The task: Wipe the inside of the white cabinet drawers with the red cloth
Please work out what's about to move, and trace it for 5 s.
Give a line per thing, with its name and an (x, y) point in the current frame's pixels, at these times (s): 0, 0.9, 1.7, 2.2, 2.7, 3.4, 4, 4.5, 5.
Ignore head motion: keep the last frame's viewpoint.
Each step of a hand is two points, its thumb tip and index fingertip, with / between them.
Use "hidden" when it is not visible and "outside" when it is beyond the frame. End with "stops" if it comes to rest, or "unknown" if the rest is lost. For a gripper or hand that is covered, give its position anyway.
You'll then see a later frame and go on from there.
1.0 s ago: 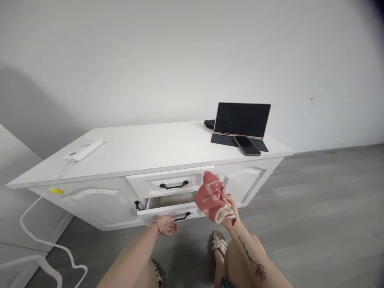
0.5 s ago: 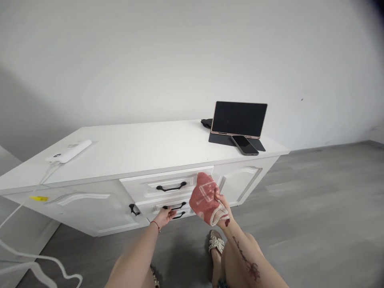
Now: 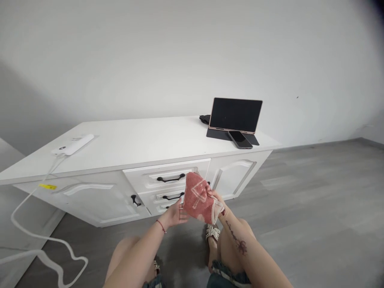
red patterned cloth: (200, 198) (192, 261) (210, 268) (188, 232) (176, 237) (187, 220) (186, 211) (186, 217) (181, 217)
right hand: (206, 193)/(203, 192) (235, 234)/(231, 228) (200, 194)/(198, 195) unknown

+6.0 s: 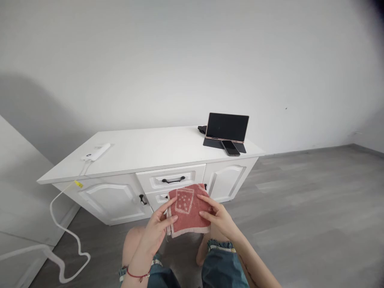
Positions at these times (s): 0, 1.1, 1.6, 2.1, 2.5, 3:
red patterned cloth: (188, 210) (209, 233) (223, 240) (215, 180) (173, 189) (156, 209)
white drawer with black handle: (173, 178) (174, 178) (174, 188) (172, 201) (173, 210) (170, 211)
left hand: (178, 215)/(175, 196) (172, 182)/(172, 181) (176, 191)/(174, 192) (178, 211)/(177, 211) (180, 221)/(178, 221) (178, 221)/(177, 223)
right hand: (201, 210)/(197, 196) (218, 223)/(213, 229) (229, 248)/(228, 244) (215, 179)/(213, 179) (172, 192)/(167, 188) (164, 217)/(158, 218)

